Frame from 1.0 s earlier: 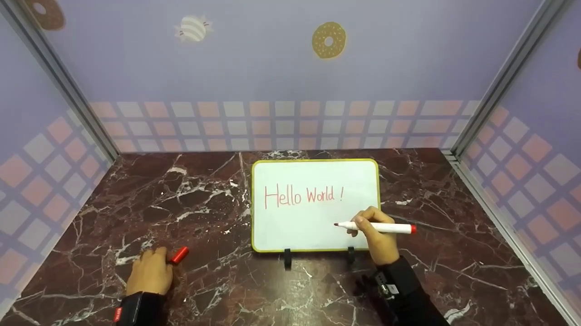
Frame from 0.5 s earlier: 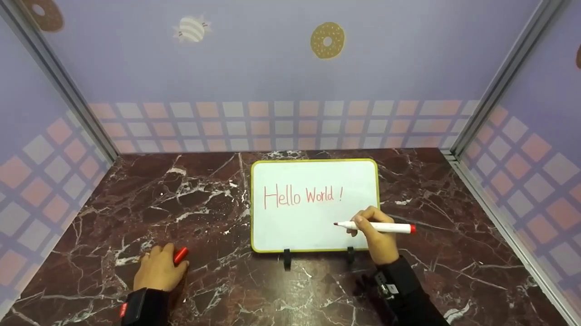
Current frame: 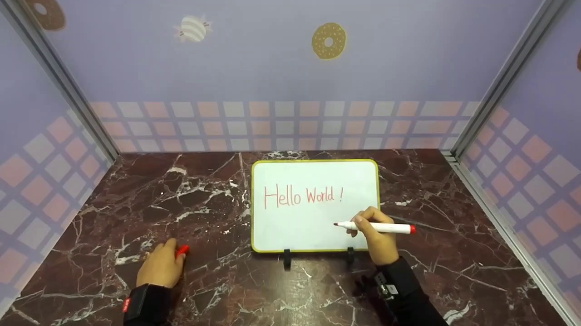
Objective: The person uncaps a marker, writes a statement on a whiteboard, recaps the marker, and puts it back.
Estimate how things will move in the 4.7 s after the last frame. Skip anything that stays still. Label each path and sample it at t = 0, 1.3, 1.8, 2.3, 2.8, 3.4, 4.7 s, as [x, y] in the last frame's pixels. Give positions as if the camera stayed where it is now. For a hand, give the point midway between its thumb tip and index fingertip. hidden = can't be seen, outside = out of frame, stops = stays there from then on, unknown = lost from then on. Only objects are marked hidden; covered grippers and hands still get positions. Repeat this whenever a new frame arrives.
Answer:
white marker with red end: [377, 227] [378, 236] [367, 242] [366, 245] [371, 247] [370, 249] hidden
red marker cap: [182, 251] [302, 239] [316, 245] [320, 248] [324, 250] [325, 254] hidden
left hand: [179, 247] [303, 235] [318, 242] [323, 244] [325, 246] [326, 249] unknown
right hand: [353, 219] [352, 227] [340, 234] [336, 238] stops

